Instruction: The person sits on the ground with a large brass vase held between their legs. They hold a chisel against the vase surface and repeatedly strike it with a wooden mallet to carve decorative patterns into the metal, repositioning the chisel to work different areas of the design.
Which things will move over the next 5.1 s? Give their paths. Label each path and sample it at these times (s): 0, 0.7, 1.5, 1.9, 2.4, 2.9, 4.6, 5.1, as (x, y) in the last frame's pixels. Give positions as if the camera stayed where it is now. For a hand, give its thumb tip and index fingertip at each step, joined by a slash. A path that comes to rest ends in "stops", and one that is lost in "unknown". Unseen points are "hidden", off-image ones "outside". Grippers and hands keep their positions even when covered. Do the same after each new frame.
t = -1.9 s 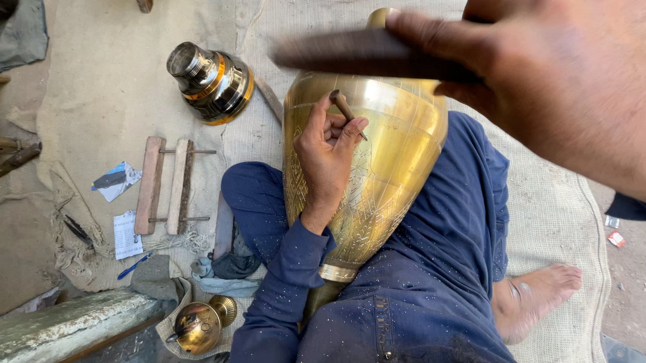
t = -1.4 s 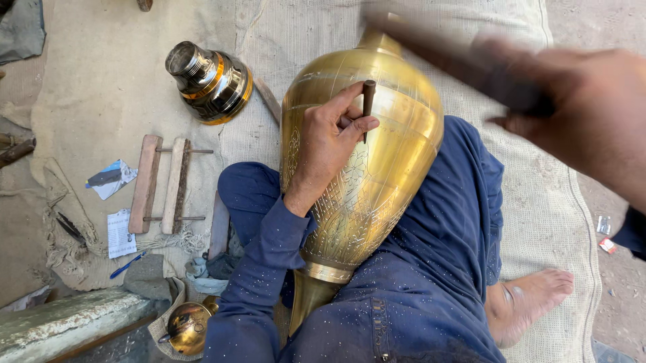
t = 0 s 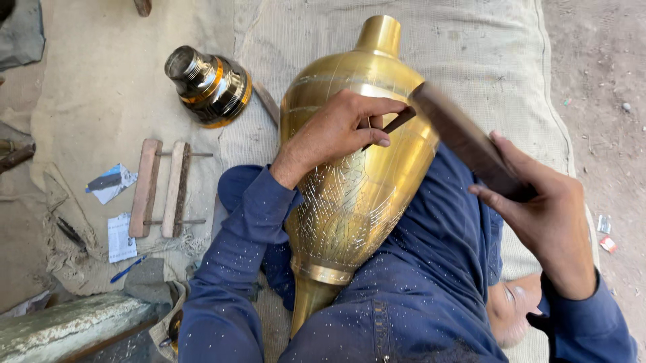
small metal chisel: (390, 128) (337, 126) (363, 119) (387, 130) (388, 132) (366, 119) hidden hidden
dark wooden mallet stick: (487, 158) (482, 146) (484, 104) (485, 152) (519, 155) (505, 117) (511, 191) (502, 214)
left hand: (391, 145)/(407, 105) (349, 128)/(330, 105) (373, 130)/(366, 91) (387, 145)/(406, 108) (385, 145)/(409, 119) (371, 134)/(374, 97) unknown
right hand: (472, 198)/(495, 142) (453, 164)/(447, 115) (481, 125)/(465, 60) (476, 183)/(501, 125) (464, 178)/(493, 152) (475, 134)/(494, 77) (485, 175)/(503, 174) (503, 181)/(510, 181)

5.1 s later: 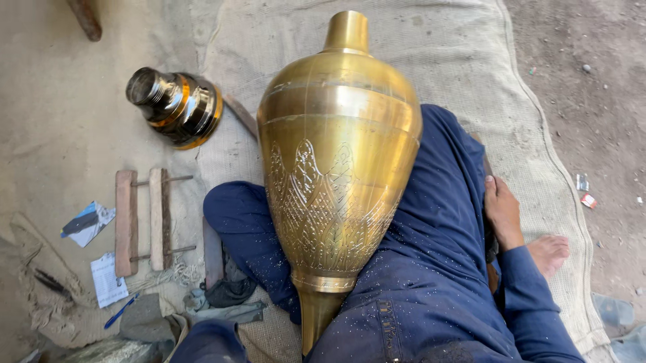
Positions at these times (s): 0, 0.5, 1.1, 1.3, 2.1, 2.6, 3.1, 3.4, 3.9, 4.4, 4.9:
small metal chisel: hidden hidden hidden hidden (256, 164) (226, 146) (309, 117) (317, 117) (317, 114) (323, 110) (332, 110)
dark wooden mallet stick: (489, 192) (485, 195) (493, 183) (493, 183) (487, 195) (497, 186) (496, 137) (469, 130) (494, 68) (480, 55) (485, 75)
right hand: (484, 160)/(490, 158) (489, 131)/(507, 118) (409, 35)/(363, 52) (401, 22)/(352, 51) (466, 138)/(484, 124) (478, 180)/(500, 177) (473, 153)/(496, 121) (448, 142)/(444, 90) (400, 86)/(365, 32) (406, 79)/(368, 34) (417, 89)/(387, 41)

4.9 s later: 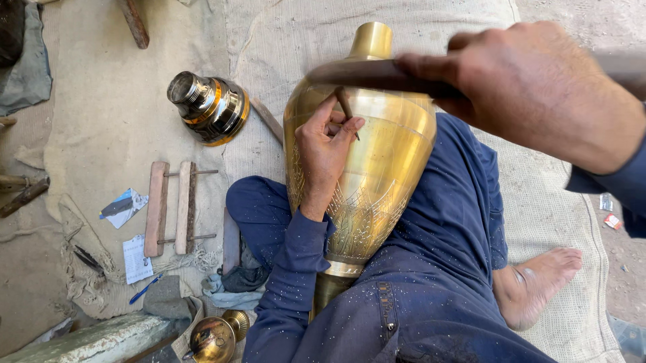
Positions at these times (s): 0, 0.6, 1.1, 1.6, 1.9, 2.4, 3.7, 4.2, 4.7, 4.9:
small metal chisel: (349, 114) (357, 116) (365, 120) (366, 123) (366, 124) (366, 128) (359, 141) (352, 151) (351, 159) (327, 153)
dark wooden mallet stick: (476, 78) (468, 90) (461, 87) (455, 97) (456, 97) (443, 87) (449, 112) (437, 104) (387, 123) (455, 137)
left hand: (362, 121)/(343, 90) (370, 125)/(358, 90) (374, 132)/(366, 94) (375, 136)/(368, 98) (375, 138)/(369, 99) (375, 142)/(368, 105) (370, 149)/(354, 119) (366, 154)/(346, 133) (365, 160)/(351, 157) (346, 153)/(328, 140)
right hand: (428, 94)/(401, 51) (439, 111)/(417, 62) (443, 121)/(427, 68) (437, 124)/(421, 71) (434, 122)/(423, 68) (434, 124)/(423, 63) (427, 134)/(397, 89) (413, 141)/(379, 97) (399, 157)/(363, 106) (446, 165)/(429, 103)

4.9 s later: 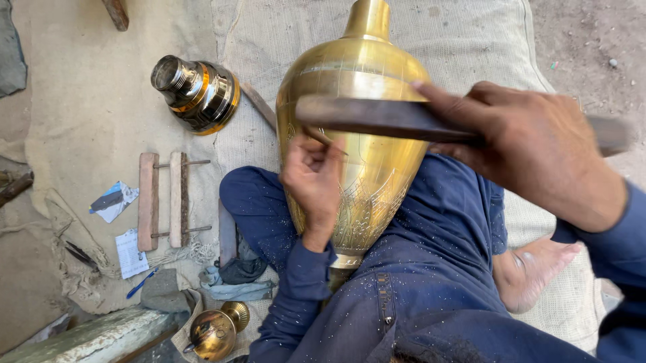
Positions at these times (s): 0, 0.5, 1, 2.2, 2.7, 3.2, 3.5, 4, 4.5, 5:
small metal chisel: (323, 140) (382, 100) (386, 106) (366, 98) (361, 99) (357, 103) (355, 105) (355, 108) (354, 113) (361, 112)
dark wooden mallet stick: (459, 124) (463, 159) (488, 144) (491, 81) (485, 83) (486, 71) (483, 84) (482, 73) (484, 75) (489, 88)
left hand: (342, 140)/(323, 127) (381, 114)/(399, 76) (380, 121)/(405, 89) (370, 112)/(376, 74) (367, 113)/(364, 73) (365, 117)/(358, 78) (364, 118)/(356, 79) (364, 122)/(356, 83) (363, 128)/(354, 90) (367, 126)/(362, 89)
right hand: (446, 151)/(429, 86) (440, 176)/(471, 129) (458, 158)/(484, 127) (467, 127)/(477, 66) (474, 120)/(475, 56) (466, 123)/(460, 61) (470, 118)/(464, 53) (471, 125)/(460, 60) (469, 121)/(476, 39) (475, 120)/(470, 54)

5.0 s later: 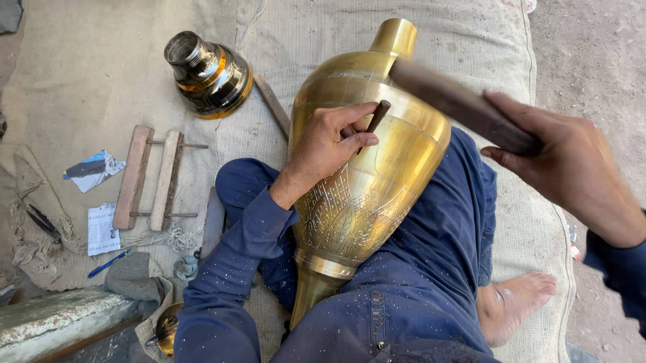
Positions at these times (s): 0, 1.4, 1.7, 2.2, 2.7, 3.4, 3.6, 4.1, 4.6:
small metal chisel: (372, 126) (374, 146) (376, 153) (360, 129) (359, 136) (358, 140) (355, 143) stops
dark wooden mallet stick: (500, 126) (472, 184) (489, 202) (474, 203) (481, 138) (479, 126) (475, 129) (458, 109) (435, 111)
left hand: (376, 141)/(378, 104) (375, 160)/(391, 129) (371, 164)/(394, 141) (367, 148)/(373, 116) (366, 150)/(367, 113) (366, 149)/(359, 115) (364, 151)/(355, 120) (362, 153)/(352, 121) (362, 155)/(351, 125)
right hand: (480, 154)/(488, 91) (461, 198)/(484, 170) (461, 212)/(496, 179) (455, 216)/(480, 173) (463, 162)/(478, 104) (451, 149)/(435, 88) (449, 150)/(430, 85) (430, 140)/(410, 74) (424, 144)/(402, 78)

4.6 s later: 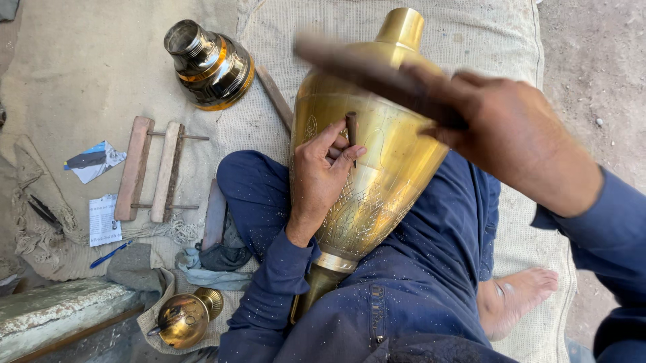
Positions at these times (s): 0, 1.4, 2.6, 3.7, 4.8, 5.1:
small metal chisel: (353, 139) (349, 155) (349, 165) (386, 143) (389, 150) (388, 152)
dark wooden mallet stick: (439, 104) (446, 120) (478, 139) (505, 145) (504, 173) (487, 185)
left hand: (364, 148)/(353, 118) (361, 163)/(348, 137) (356, 168)/(345, 147) (389, 157)/(398, 121) (389, 166)/(400, 131) (388, 168)/(401, 133)
right hand: (427, 138)/(406, 70) (419, 153)/(393, 88) (456, 171)/(452, 106) (477, 184)/(495, 143) (469, 206)/(487, 166) (469, 205)/(489, 160)

